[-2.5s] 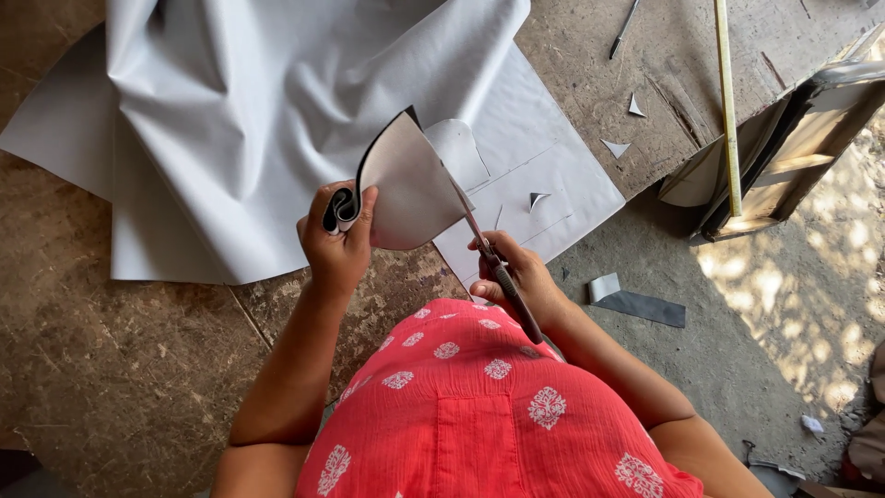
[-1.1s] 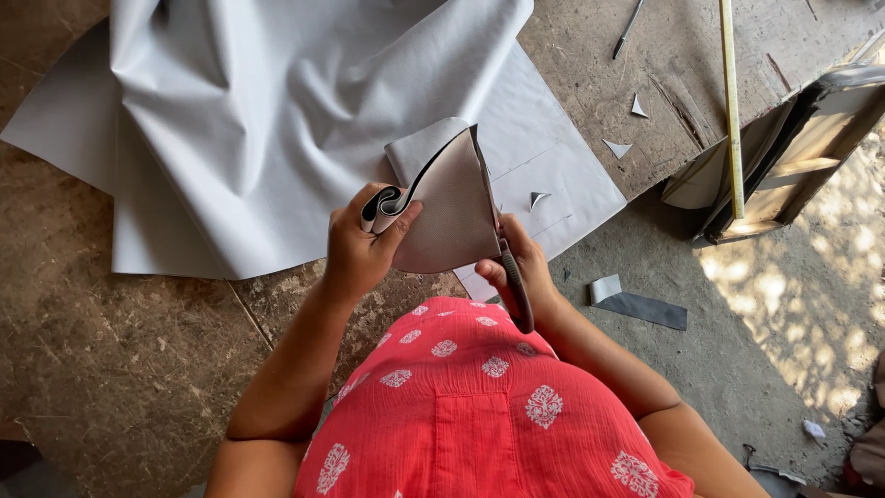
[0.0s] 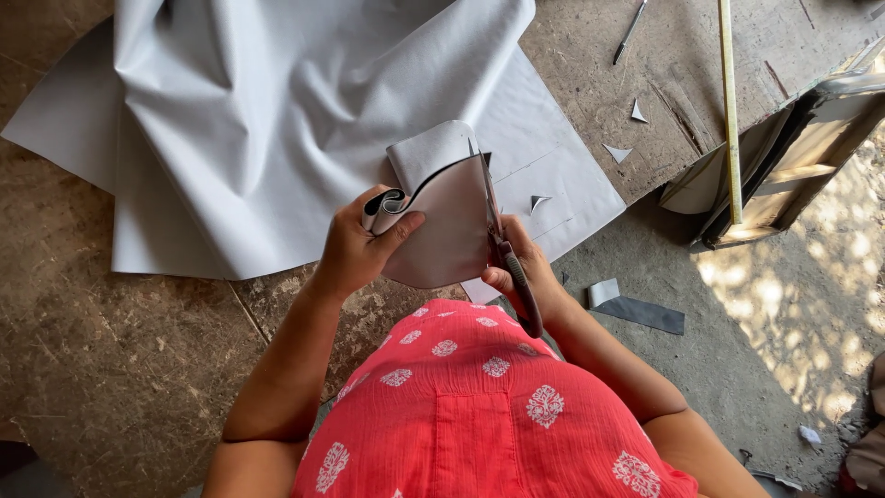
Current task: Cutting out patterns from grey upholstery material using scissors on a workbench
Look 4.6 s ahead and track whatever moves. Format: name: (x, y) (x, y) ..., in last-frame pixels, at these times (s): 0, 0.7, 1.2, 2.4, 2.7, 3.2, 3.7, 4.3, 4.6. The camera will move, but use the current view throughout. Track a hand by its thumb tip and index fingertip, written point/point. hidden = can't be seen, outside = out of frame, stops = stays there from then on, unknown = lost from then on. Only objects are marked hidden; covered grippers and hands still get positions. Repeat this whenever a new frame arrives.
large metal scissors with dark handles: (502, 245) (501, 255) (507, 258) (507, 265) (535, 259) (607, 268) (657, 158) (691, 98) (675, 186)
folded grey upholstery piece with rounded corners: (437, 221) (410, 227) (416, 235) (418, 260) (429, 248) (425, 178) (557, 146) (670, 9) (670, 9)
folded grey upholstery piece with rounded corners: (429, 148) (429, 148) (429, 148) (429, 148) (429, 148) (429, 148) (860, 24) hidden hidden
left hand: (419, 215)/(408, 216) (386, 192)/(367, 182) (386, 199)/(373, 198) (410, 220)/(402, 217) (425, 210)/(411, 199) (421, 179)/(386, 169) (623, 198)/(619, 171) (544, 235)/(549, 229) (595, 268)/(589, 265)
right hand: (480, 272)/(484, 230) (487, 296)/(487, 260) (486, 301)/(489, 253) (486, 307)/(494, 259) (509, 278)/(519, 255) (584, 267)/(590, 262) (626, 159)/(639, 153) (673, 110)/(672, 95) (667, 203)/(659, 200)

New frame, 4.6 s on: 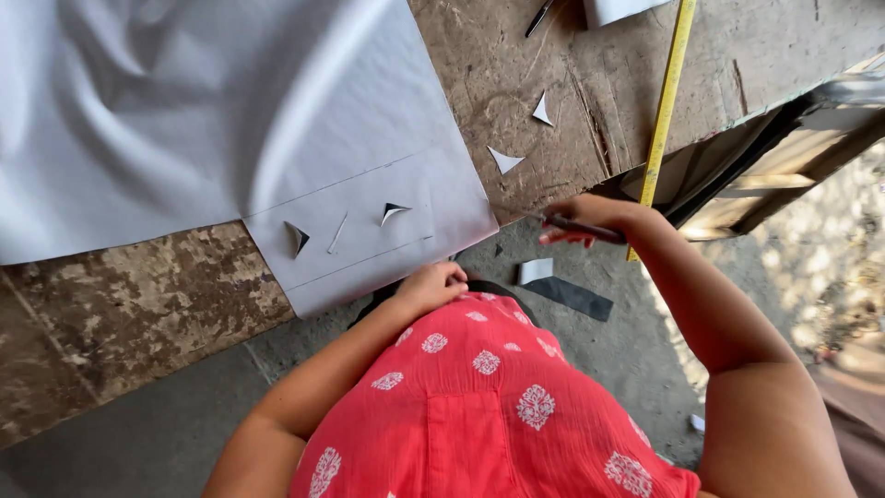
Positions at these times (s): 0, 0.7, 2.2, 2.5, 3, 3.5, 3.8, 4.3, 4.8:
large metal scissors with dark handles: (556, 221) (546, 204) (520, 98) (497, 157) (501, 142) (491, 154) (490, 157) (475, 164) (463, 172)
large grey upholstery sheet: (221, 118) (221, 118) hidden (253, 56) (296, 81) stops
left hand: (466, 287)/(466, 279) (492, 263)/(485, 266) unknown
right hand: (537, 244)/(541, 231) (539, 233)/(539, 218) (507, 119)/(500, 107) (488, 176)/(495, 170) (494, 162)/(505, 159) (482, 181)/(490, 168) (484, 185)/(490, 169) (473, 190)/(477, 173) (459, 196)/(461, 180)

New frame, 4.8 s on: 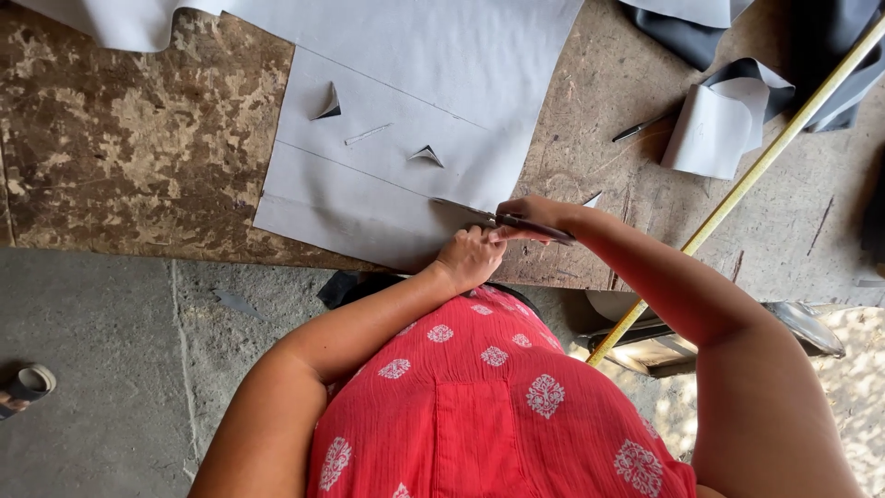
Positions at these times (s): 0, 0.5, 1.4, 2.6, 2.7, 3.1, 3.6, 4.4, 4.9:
large metal scissors with dark handles: (503, 220) (481, 222) (422, 226) (336, 234) (347, 231) (589, 217) (573, 217) (549, 221) (534, 225)
large grey upholstery sheet: (415, 66) (410, 75) (400, 82) (363, 82) stops
grey and black upholstery strip: hidden hidden hidden (372, 265) (384, 264) (412, 279) (432, 251) (438, 259) (434, 264)
left hand: (493, 253)/(493, 254) (497, 267)/(495, 262) (494, 295)/(493, 287) (502, 324)/(502, 318) (492, 317)/(489, 311) (487, 256)/(476, 246) (518, 226)/(506, 220) (521, 235)/(516, 237) (522, 250)/(514, 252)
right hand: (491, 240)/(494, 224) (465, 242)/(473, 227) (406, 249)/(418, 229) (313, 258)/(339, 237) (326, 252)/(349, 235) (572, 236)/(581, 237) (560, 237)/(559, 224) (537, 243)/(537, 226) (519, 247)/(521, 230)

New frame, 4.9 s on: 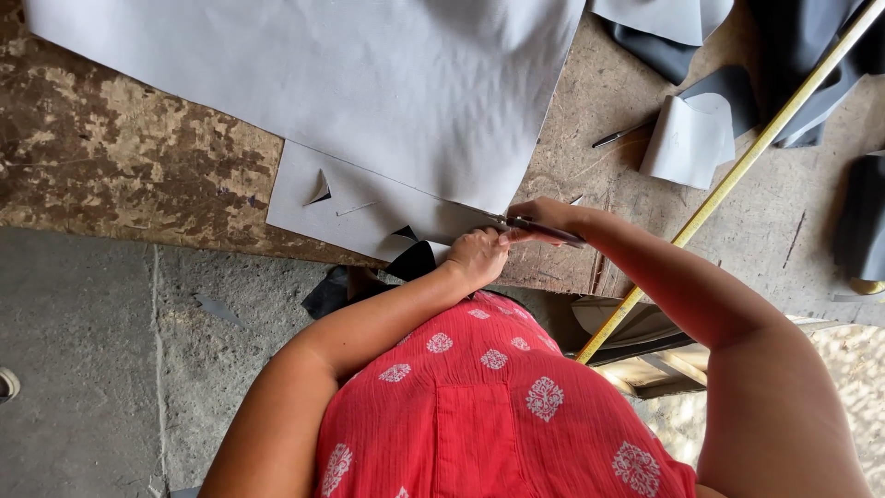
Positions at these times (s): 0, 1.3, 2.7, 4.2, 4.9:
large metal scissors with dark handles: (514, 221) (435, 208) (413, 164) (648, 277) (620, 253)
grey and black upholstery strip: (416, 260) (403, 265) (444, 256) (411, 238) (411, 238)
grey and black upholstery strip: (371, 214) (358, 221) (441, 223) (452, 154) (417, 135)
left hand: (503, 248)/(495, 250) (499, 283)/(494, 279) (556, 311)/(553, 304) (420, 130)/(413, 100) (380, 114)/(377, 87)
right hand: (499, 241)/(502, 228) (415, 232)/(430, 213) (392, 183)/(409, 170) (626, 270)/(633, 264) (595, 249)/(609, 242)

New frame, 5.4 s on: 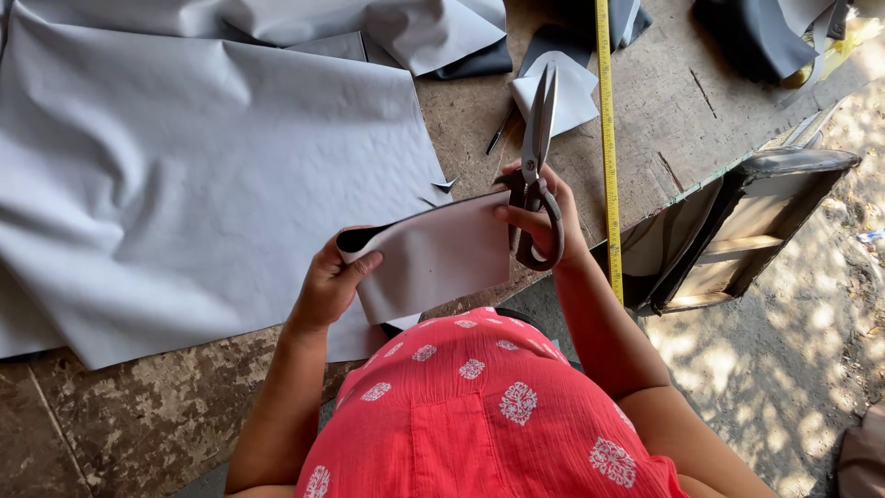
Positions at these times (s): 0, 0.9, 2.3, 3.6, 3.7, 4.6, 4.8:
large metal scissors with dark handles: (532, 180) (520, 172) (542, 184) (510, 260) (510, 259) (514, 271) (518, 263)
grey and black upholstery strip: (431, 256) (438, 259) (453, 262) (457, 238) (456, 239) (436, 245) (440, 244)
left hand: (377, 255)/(379, 234) (354, 223)/(357, 208) (436, 247)/(412, 211) (431, 214)/(414, 209) (434, 215)/(417, 209) (431, 232)/(419, 209) (433, 232)/(426, 213)
right hand: (496, 214)/(510, 171) (475, 220)/(494, 172) (494, 231)/(518, 179) (495, 278)/(489, 247) (496, 280)/(491, 248) (506, 313)/(493, 265) (504, 314)/(495, 253)

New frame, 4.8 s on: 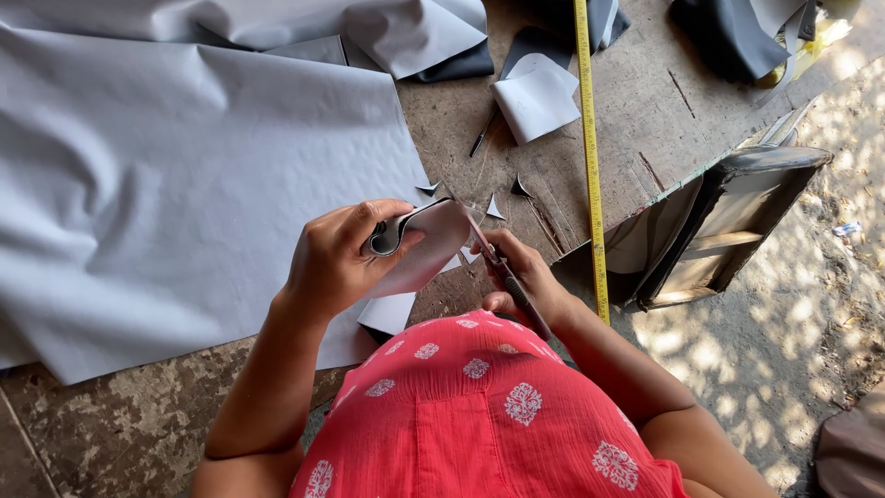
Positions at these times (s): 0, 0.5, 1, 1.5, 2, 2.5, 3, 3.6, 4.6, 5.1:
large metal scissors with dark handles: (501, 263) (500, 265) (535, 160) (579, 193) (589, 203) (573, 208) (557, 218) (494, 227) (507, 221) (507, 201)
grey and black upholstery strip: (376, 318) (376, 318) (376, 318) (423, 264) (338, 262) (384, 268) (389, 262) (406, 266) (429, 280) (441, 253)
grey and black upholstery strip: (422, 245) (423, 272) (458, 202) (538, 102) stops
left hand: (412, 233)/(404, 214) (413, 247)/(416, 225) (418, 249)/(376, 198) (426, 259)/(419, 240) (264, 268)/(267, 265) (350, 261)/(324, 252) (358, 253)/(341, 246) (383, 255)/(368, 257) (393, 243)/(410, 228) (431, 234)/(410, 215)
right hand: (487, 315)/(478, 253) (489, 315)/(483, 253) (513, 179)/(523, 161) (565, 183)/(577, 183) (573, 193)/(586, 192) (555, 197)/(569, 194) (539, 209)/(553, 205) (473, 226)/(487, 208) (475, 247)/(490, 213) (464, 223)/(488, 190)

